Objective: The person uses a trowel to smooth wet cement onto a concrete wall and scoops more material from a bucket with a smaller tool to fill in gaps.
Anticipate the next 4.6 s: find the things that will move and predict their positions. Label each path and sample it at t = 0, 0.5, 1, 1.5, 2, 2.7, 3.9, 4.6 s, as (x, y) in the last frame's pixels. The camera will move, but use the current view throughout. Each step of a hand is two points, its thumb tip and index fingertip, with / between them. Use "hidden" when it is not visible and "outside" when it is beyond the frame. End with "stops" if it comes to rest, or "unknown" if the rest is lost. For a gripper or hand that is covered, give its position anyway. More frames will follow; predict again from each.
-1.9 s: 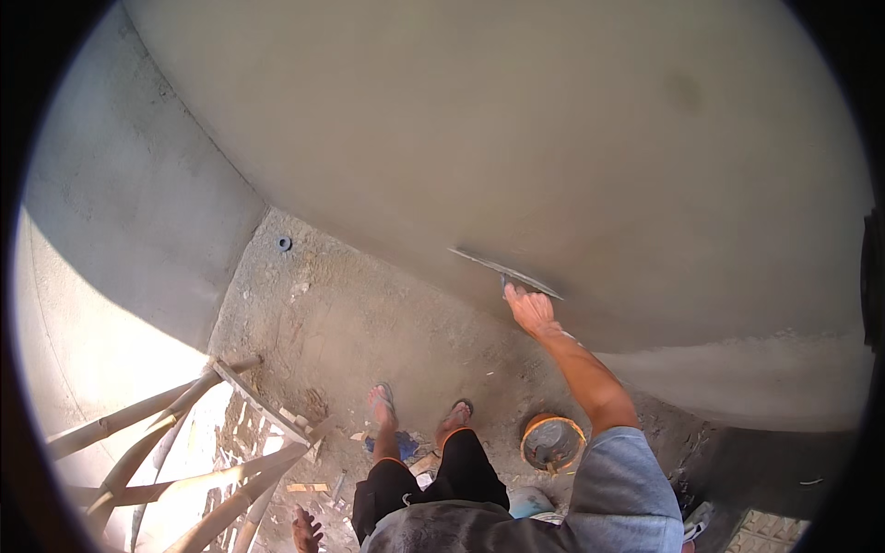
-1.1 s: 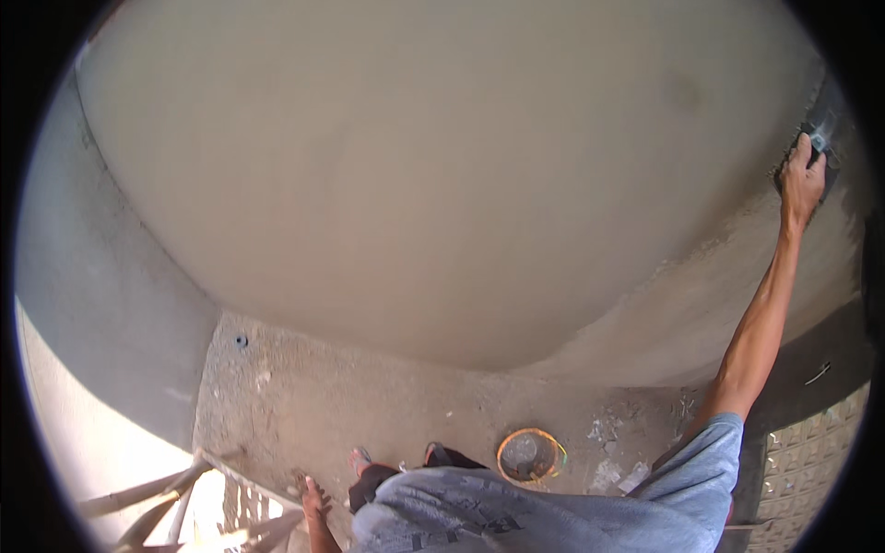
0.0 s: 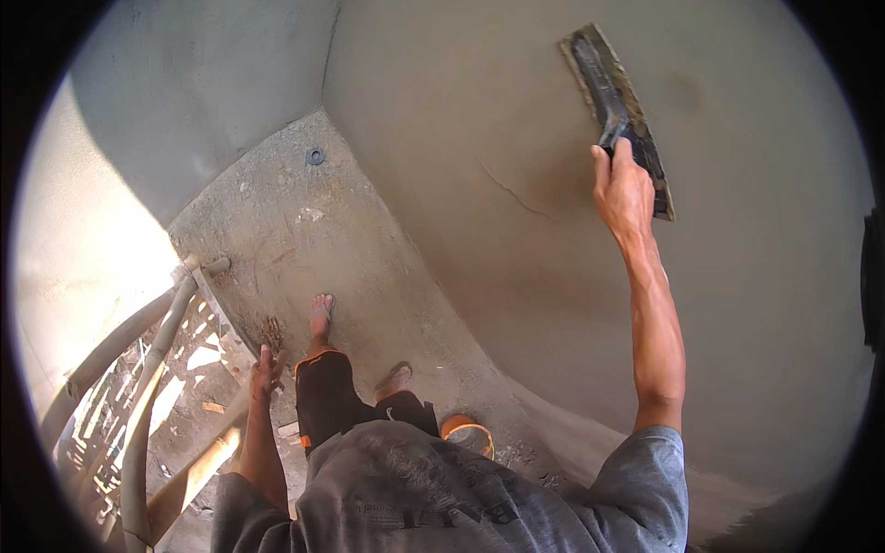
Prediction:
rectangular steel finishing trowel with dark handle: (617, 122) (511, 202) (751, 121) (695, 213) (538, 182) (469, 181) (483, 240) (501, 320)
left hand: (264, 348)/(273, 361) (264, 353)/(277, 364) (249, 276)/(254, 289) (239, 307)/(239, 324) (234, 316)/(238, 329) (258, 377)/(259, 384) (242, 392)/(237, 393) (305, 391)/(286, 390)
right hand: (597, 151)/(613, 162) (499, 225)/(511, 222) (725, 150)/(735, 168) (645, 227)/(640, 243) (513, 201)/(524, 211) (453, 197)/(461, 204) (471, 256)/(478, 261) (491, 337)/(497, 336)

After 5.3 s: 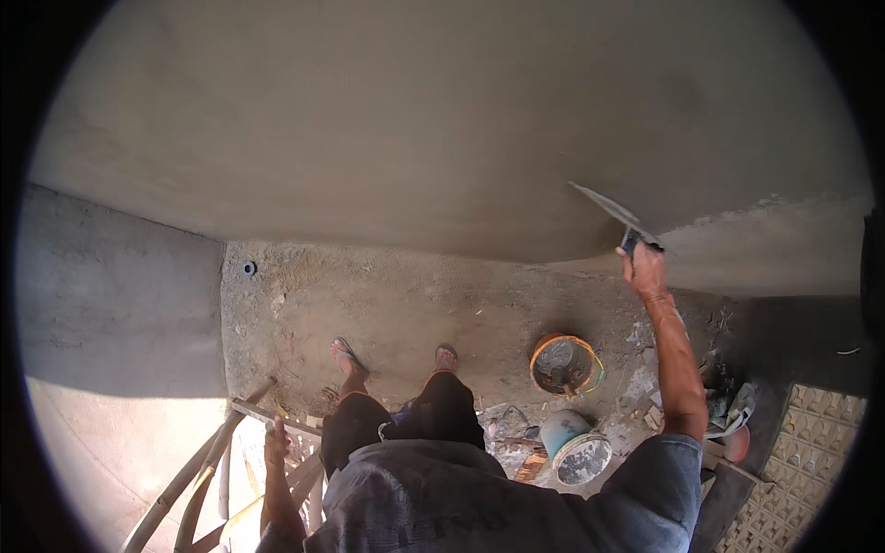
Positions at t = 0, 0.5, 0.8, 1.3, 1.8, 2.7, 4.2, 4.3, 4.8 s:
rectangular steel finishing trowel with dark handle: (621, 220) (721, 314) (673, 311) (574, 303) (339, 186) hidden (328, 343) (329, 342) (279, 271)
left hand: (277, 420)/(286, 434) (356, 340)/(354, 351) (375, 395)/(367, 389) (364, 396)/(360, 393) (302, 380)/(298, 379) (131, 328)/(124, 328) unknown
right hand: (619, 251)/(633, 251) (680, 356)/(689, 359) (578, 362)/(598, 347) (561, 323)/(575, 300) (339, 236)/(367, 229) unknown

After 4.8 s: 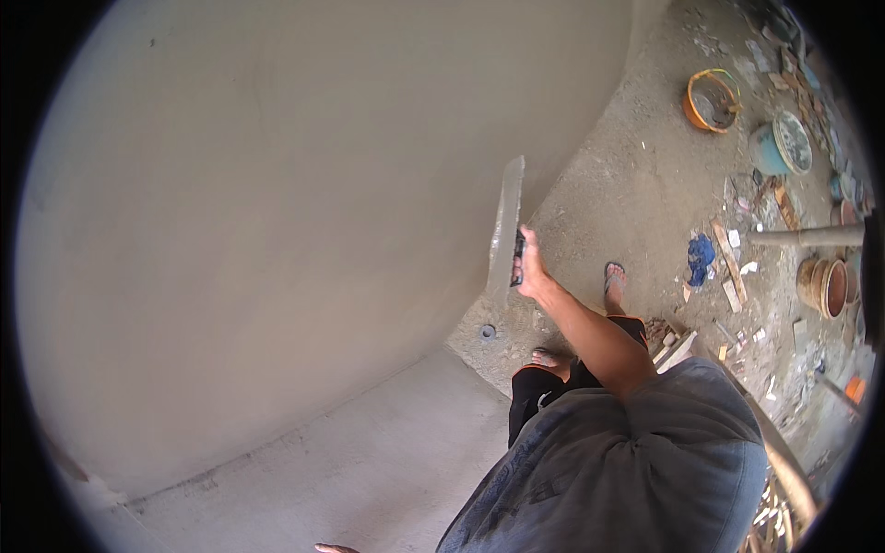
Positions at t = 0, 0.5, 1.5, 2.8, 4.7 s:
rectangular steel finishing trowel with dark handle: (509, 232) (465, 224) (351, 270) (433, 275) (547, 167)
right hand: (526, 226)/(522, 251) (472, 235)/(461, 246) (385, 288)/(385, 301) (449, 277)/(442, 293) (557, 168)/(550, 181)

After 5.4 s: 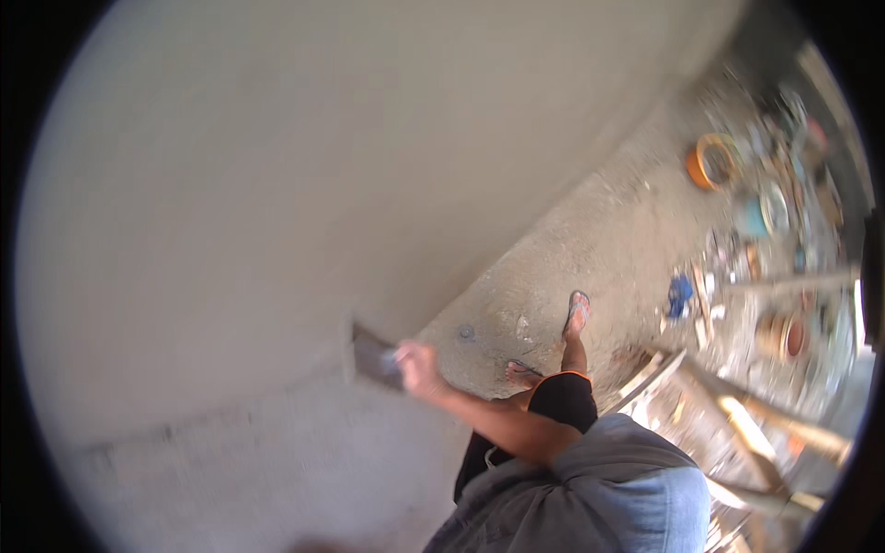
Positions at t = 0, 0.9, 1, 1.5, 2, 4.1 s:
rectangular steel finishing trowel with dark handle: (380, 359) (598, 288) (609, 307) (597, 269) (643, 300) (705, 141)
left hand: outside outside/(362, 548) (415, 550)/(383, 537) (498, 438)/(492, 419) (430, 385)/(424, 364) (705, 142)/(696, 148)
right hand: (392, 363)/(395, 369) (610, 317)/(612, 315) (606, 339)/(615, 331) (607, 321)/(621, 300) (633, 325)/(650, 314) (757, 315)/(750, 328)

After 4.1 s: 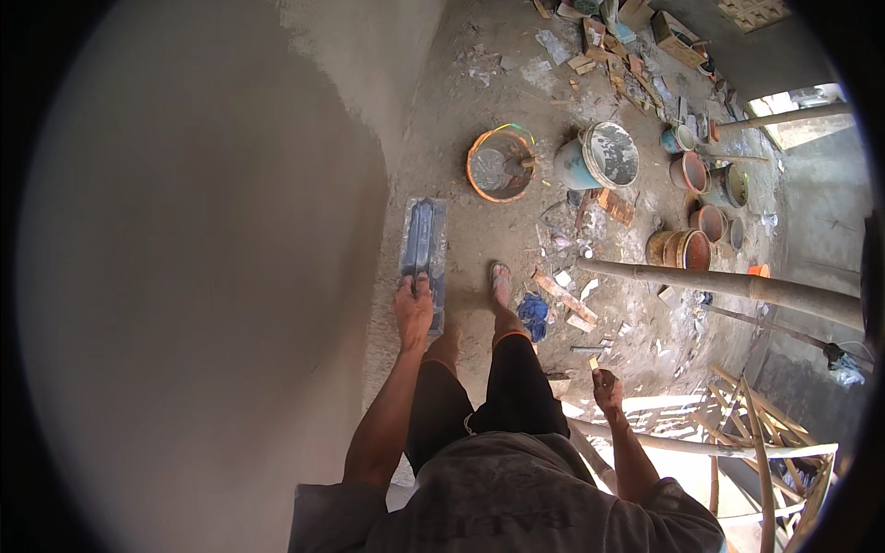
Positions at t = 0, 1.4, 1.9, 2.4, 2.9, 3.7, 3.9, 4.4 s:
rectangular steel finishing trowel with dark handle: (422, 265) (437, 152) (455, 156) (452, 167) (452, 179) (453, 177) (461, 176) (477, 183)
small pointed trowel with wooden handle: (520, 165) (496, 181) (487, 203) (468, 210) (485, 185) (516, 172) (519, 180) (526, 179)
left hand: (421, 277)/(419, 284) (440, 159)/(430, 157) (451, 154)/(449, 153) (448, 165)/(439, 161) (449, 176)/(440, 175) (460, 188)/(445, 177) (461, 186)/(451, 173) (474, 191)/(467, 179)
right hand: (596, 369)/(598, 373) (532, 194)/(546, 193) (532, 222)/(544, 217) (506, 225)/(512, 214) (513, 205)/(520, 194) (542, 199)/(546, 195) (548, 207)/(552, 197) (554, 203)/(560, 191)

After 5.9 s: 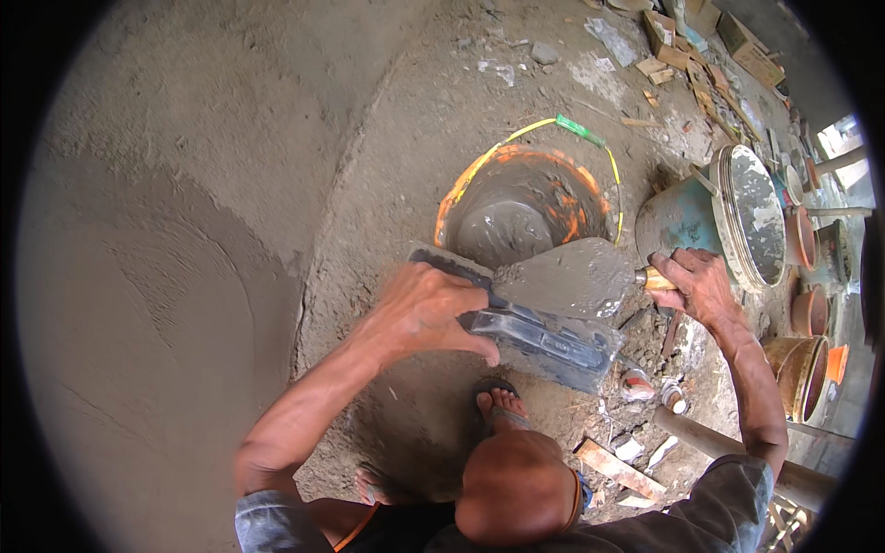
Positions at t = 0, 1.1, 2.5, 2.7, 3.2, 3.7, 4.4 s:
rectangular steel finishing trowel with dark handle: (509, 321) (376, 164) (469, 159) (467, 167) (429, 199) (573, 140) hidden
small pointed trowel with wooden handle: (592, 279) (538, 230) (536, 255) (523, 274) (520, 272) hidden hidden
left hand: (488, 355)/(471, 313) (366, 169)/(378, 172) (467, 163)/(478, 164) (463, 170)/(474, 171) (457, 189)/(474, 194) (563, 166)/(558, 163) (560, 192)/(555, 186)
right hand: (655, 300)/(660, 262) (589, 253)/(597, 239) (575, 276)/(563, 246) (587, 300)/(571, 273) (566, 281)/(557, 254) (634, 290)/(629, 264) (620, 292)/(621, 270)

